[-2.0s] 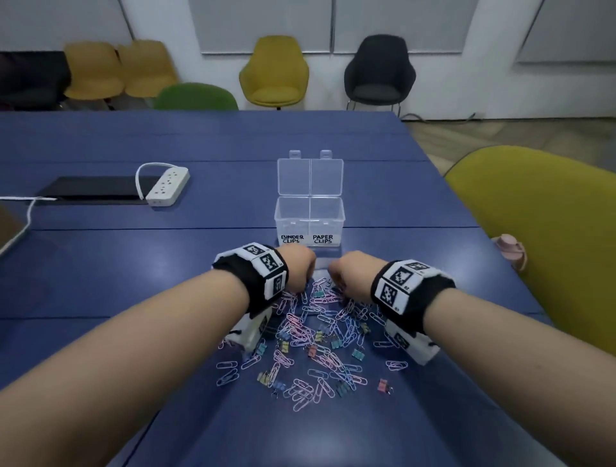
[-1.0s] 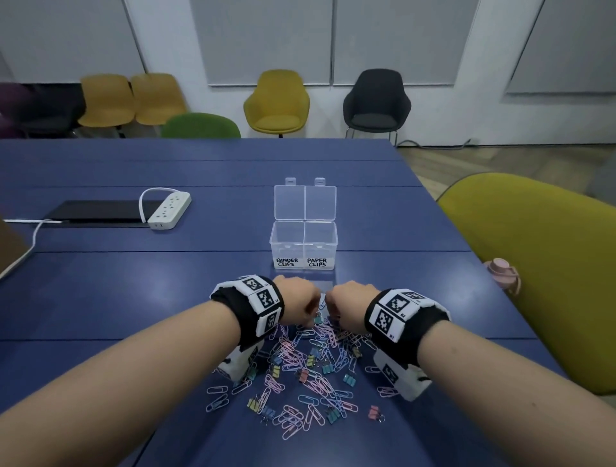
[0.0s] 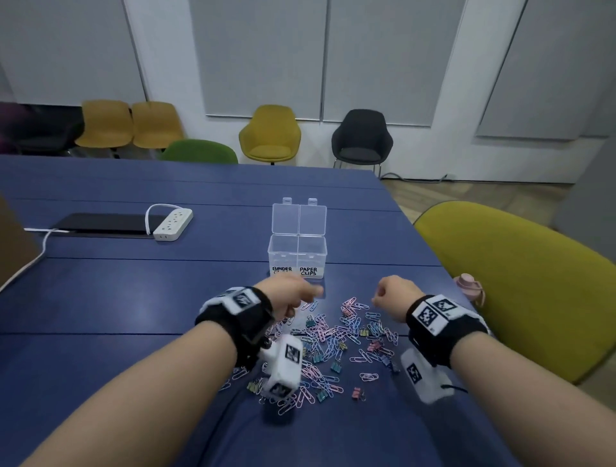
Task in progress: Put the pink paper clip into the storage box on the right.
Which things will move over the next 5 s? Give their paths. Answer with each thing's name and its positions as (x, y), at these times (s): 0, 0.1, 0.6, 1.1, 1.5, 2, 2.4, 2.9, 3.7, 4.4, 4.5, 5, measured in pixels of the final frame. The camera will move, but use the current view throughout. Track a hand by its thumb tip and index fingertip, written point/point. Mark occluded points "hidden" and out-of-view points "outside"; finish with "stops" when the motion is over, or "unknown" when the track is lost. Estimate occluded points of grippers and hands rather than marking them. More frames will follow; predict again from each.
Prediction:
small bunch of pink and blue paper clips: hidden hidden hidden (295, 282) (272, 318) hidden hidden hidden hidden hidden hidden hidden
small bunch of blue and pink paper clips: hidden hidden hidden (360, 308) (359, 314) (336, 319) (361, 306) hidden hidden hidden hidden hidden
left hand: (321, 289)/(317, 295) (324, 315)/(320, 306) (318, 325)/(319, 319) (300, 289)/(302, 291) (281, 303)/(282, 309) (289, 337)/(289, 328) (294, 328)/(289, 325) (288, 302)/(282, 311) (275, 302)/(278, 311) (297, 200)/(311, 215) (291, 204)/(301, 216) (246, 298)/(255, 295)
right hand: (376, 298)/(382, 303) (375, 310)/(390, 313) (368, 318)/(369, 322) (363, 305)/(362, 307) (354, 306)/(353, 306) (337, 318)/(330, 318) (347, 291)/(351, 295) (331, 321)/(344, 317) (337, 306)/(341, 309) (325, 193)/(330, 207) (316, 193)/(318, 209) (308, 247)/(316, 256)

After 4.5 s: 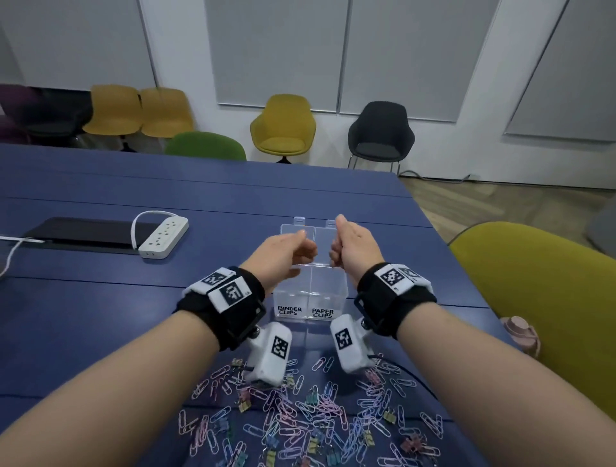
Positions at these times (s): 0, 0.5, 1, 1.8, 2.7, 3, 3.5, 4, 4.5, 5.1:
bunch of mostly pink paper clips: hidden hidden hidden (278, 348) hidden hidden (292, 374) hidden hidden hidden
bunch of pink and blue paper clips: hidden hidden hidden (366, 370) hidden hidden (380, 379) (373, 383) (366, 386) (387, 380)
left hand: (305, 231)/(319, 247) (241, 357)/(253, 354) (262, 386)/(282, 374) (278, 344)/(290, 342) (292, 394)/(292, 405) (307, 374)/(299, 382) (306, 347)/(313, 353) (322, 425)/(334, 401) (323, 419)/(329, 407) (310, 368)/(323, 372)
right hand: (338, 216)/(341, 239) (326, 290)/(335, 303) (340, 396)/(321, 383) (364, 366)/(359, 361) (326, 399)/(322, 392) (346, 373)/(352, 380) (385, 357)/(382, 364) (367, 415)/(361, 399) (365, 386)/(378, 392) (378, 367)/(374, 363)

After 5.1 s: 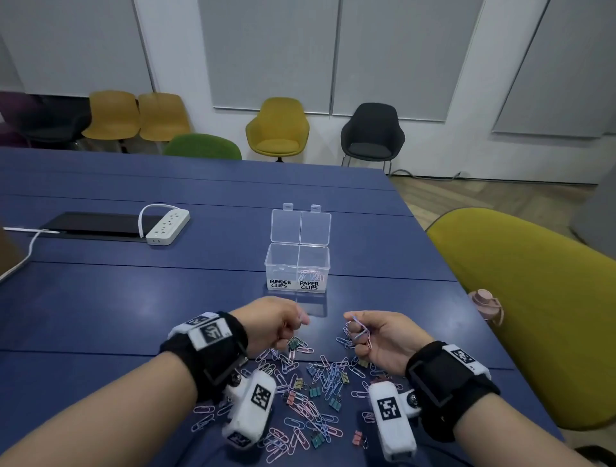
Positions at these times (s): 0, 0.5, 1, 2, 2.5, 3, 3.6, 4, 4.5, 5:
bunch of pink and blue paper clips: (359, 331) (347, 277) hidden hidden hidden hidden hidden hidden hidden hidden
bunch of blue and pink paper clips: hidden hidden hidden hidden hidden (241, 308) (259, 319) (270, 327) hidden hidden
left hand: (295, 323)/(305, 324) (310, 255)/(312, 263) (282, 216)/(295, 228) (265, 332)/(281, 315) (261, 329)/(268, 326) (253, 295)/(253, 296) (274, 354)/(264, 355) (275, 312)/(270, 324) (287, 320)/(276, 324) (279, 361)/(283, 354)
right hand: (352, 322)/(348, 318) (334, 259)/(341, 265) (311, 201)/(317, 221) (300, 351)/(303, 331) (308, 352)/(314, 345) (343, 310)/(344, 306) (322, 363)/(323, 355) (323, 345)/(327, 349) (370, 304)/(369, 308) (350, 334)/(350, 332)

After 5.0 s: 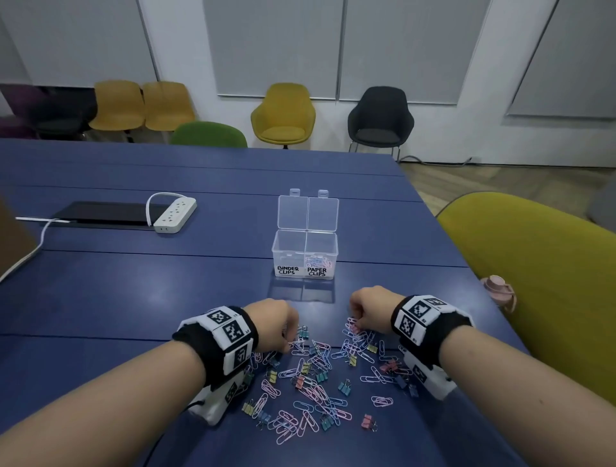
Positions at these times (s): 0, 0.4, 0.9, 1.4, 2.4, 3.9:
left hand: (287, 346)/(291, 339) (290, 331)/(288, 334) (269, 296)/(276, 300) (301, 313)/(308, 317) (325, 320)/(319, 320) (284, 197)/(301, 214)
right hand: (359, 320)/(359, 318) (353, 334)/(352, 332) (395, 283)/(397, 289) (405, 319)/(407, 330) (398, 350)/(404, 351) (321, 189)/(312, 209)

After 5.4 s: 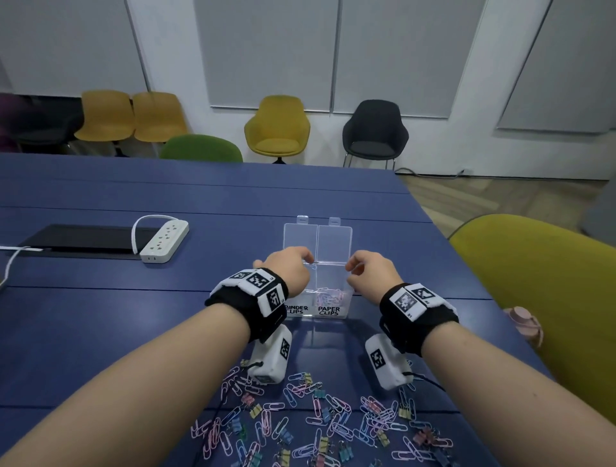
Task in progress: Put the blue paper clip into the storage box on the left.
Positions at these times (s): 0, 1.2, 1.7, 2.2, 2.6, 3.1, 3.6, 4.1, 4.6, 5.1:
bunch of pink paper clips: hidden hidden hidden hidden hidden hidden hidden (221, 348) (214, 357) (207, 367)
left hand: (294, 268)/(315, 258) (299, 285)/(303, 278) (224, 370)/(244, 355) (236, 402)/(217, 386) (226, 400)/(213, 394) (234, 391)/(225, 376) (227, 366)/(225, 360) (223, 345)/(234, 336) (251, 376)/(224, 374) (248, 386)/(230, 393)
right hand: (355, 275)/(347, 271) (353, 277)/(349, 272) (327, 367)/(314, 369) (261, 376)/(270, 367) (278, 371)/(277, 371) (288, 385)/(289, 380) (322, 386)/(344, 383) (331, 384)/(336, 385) (298, 399)/(284, 385) (275, 406)/(275, 399)

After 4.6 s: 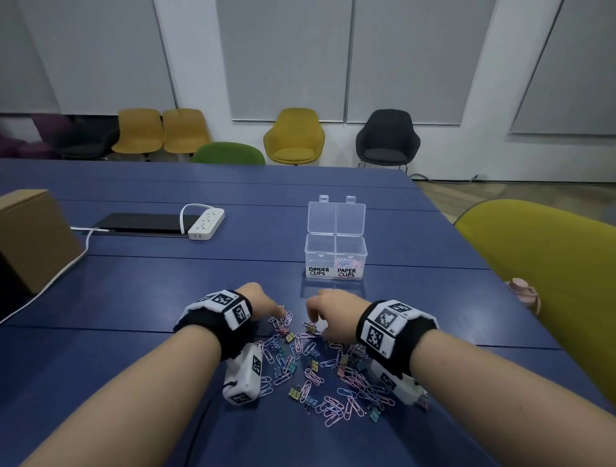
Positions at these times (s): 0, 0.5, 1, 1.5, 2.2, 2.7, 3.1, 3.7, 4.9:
bunch of pastel paper clips: hidden hidden hidden hidden hidden hidden (355, 316) hidden (381, 310)
bunch of pink paper clips: (259, 294) (255, 299) (250, 304) hidden hidden (263, 313) (252, 320) (243, 325) (235, 326)
left hand: (286, 313)/(264, 314) (283, 323)/(270, 324) (250, 296)/(249, 298) (259, 300)/(244, 325) (260, 348)/(250, 345) (266, 323)/(257, 330) (260, 308)/(257, 308) (255, 296)/(247, 315) (244, 317)/(240, 315)
right hand: (324, 325)/(313, 318) (306, 333)/(305, 331) (309, 316)/(316, 314) (354, 307)/(367, 311) (327, 413)/(329, 394) (327, 362)/(332, 362) (353, 326)/(359, 324) (358, 324)/(351, 336) (371, 316)/(384, 321)

